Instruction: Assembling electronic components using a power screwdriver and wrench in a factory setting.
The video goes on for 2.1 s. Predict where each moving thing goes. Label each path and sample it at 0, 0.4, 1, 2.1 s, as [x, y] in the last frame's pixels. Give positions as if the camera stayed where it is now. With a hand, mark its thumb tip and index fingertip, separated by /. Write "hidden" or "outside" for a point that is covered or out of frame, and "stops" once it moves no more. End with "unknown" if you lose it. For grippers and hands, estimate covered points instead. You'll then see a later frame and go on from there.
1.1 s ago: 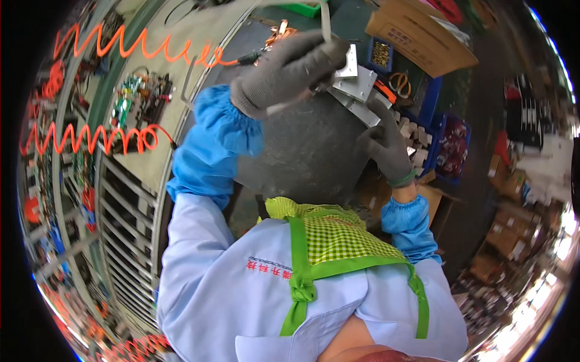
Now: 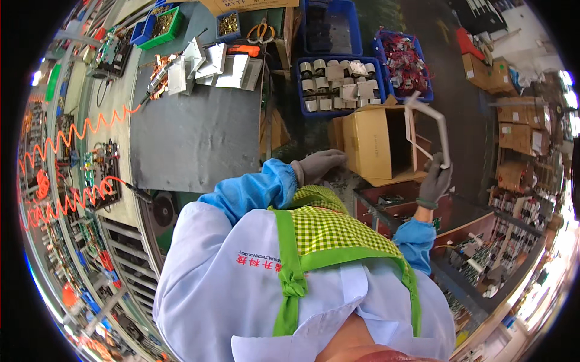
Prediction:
left hand: [345, 155]/[349, 158] [338, 162]/[338, 162] [325, 192]/[328, 194] outside
right hand: [437, 158]/[436, 156] [402, 168]/[409, 165] [332, 227]/[342, 221] outside

